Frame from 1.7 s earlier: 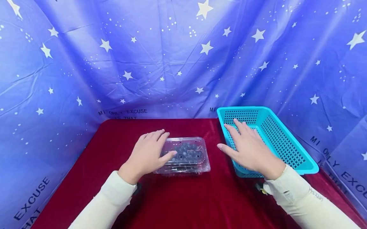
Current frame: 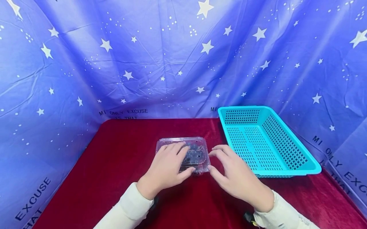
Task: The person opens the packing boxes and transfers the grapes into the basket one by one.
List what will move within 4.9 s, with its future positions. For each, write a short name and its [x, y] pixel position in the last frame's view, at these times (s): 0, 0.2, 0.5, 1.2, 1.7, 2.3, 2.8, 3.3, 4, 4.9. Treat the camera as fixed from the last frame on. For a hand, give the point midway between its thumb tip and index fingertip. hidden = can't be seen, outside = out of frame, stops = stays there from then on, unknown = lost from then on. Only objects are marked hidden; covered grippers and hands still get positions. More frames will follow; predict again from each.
left hand: [195, 158] [197, 159] [198, 160] [200, 162] [200, 163] [201, 163] [200, 163] [204, 165] [202, 168] [202, 168]
right hand: [214, 162] [214, 165] [214, 167] [215, 171] [215, 171] [215, 171] [214, 172] [213, 174] stops

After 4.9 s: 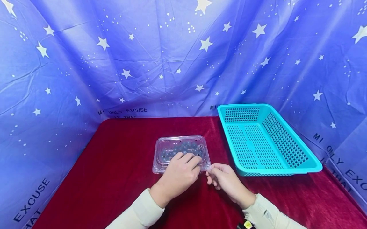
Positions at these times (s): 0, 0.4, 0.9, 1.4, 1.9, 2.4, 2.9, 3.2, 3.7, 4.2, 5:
left hand: [202, 167] [202, 167] [202, 167] [201, 166] [198, 165] [194, 166] [191, 166] [188, 167] [184, 166] [178, 166] [174, 165]

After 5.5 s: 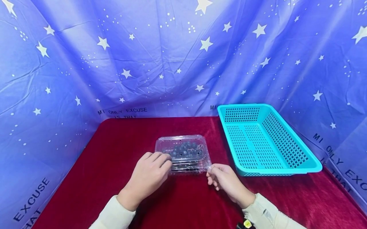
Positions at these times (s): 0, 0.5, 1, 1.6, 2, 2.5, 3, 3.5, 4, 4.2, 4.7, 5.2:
left hand: [172, 164] [170, 164] [168, 163] [168, 163] [169, 163] [169, 163] [169, 162] [167, 159] [166, 156] [165, 153] [166, 148] [166, 144]

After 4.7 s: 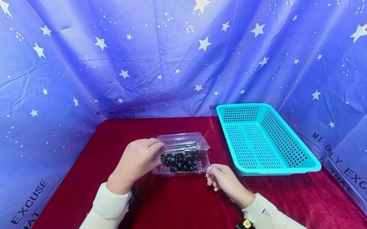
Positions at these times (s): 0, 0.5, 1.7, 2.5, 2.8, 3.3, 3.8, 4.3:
left hand: [165, 149] [165, 145] [162, 129] [160, 122] [157, 121] stops
right hand: [213, 176] [212, 176] [213, 175] [213, 175] [215, 178] [212, 176] [211, 167] [207, 161]

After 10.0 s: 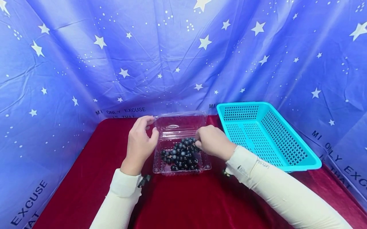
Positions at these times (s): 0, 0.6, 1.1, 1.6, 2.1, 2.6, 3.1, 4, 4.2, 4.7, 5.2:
bunch of dark grapes: [183, 149] [185, 149] [187, 147] [192, 145] [197, 142] [202, 138] [207, 135] [214, 131] [216, 129] [224, 126] [231, 122]
right hand: [202, 144] [202, 141] [203, 139] [205, 136] [209, 131] [214, 126] [220, 121] [229, 115] [232, 115] [238, 111] [247, 107]

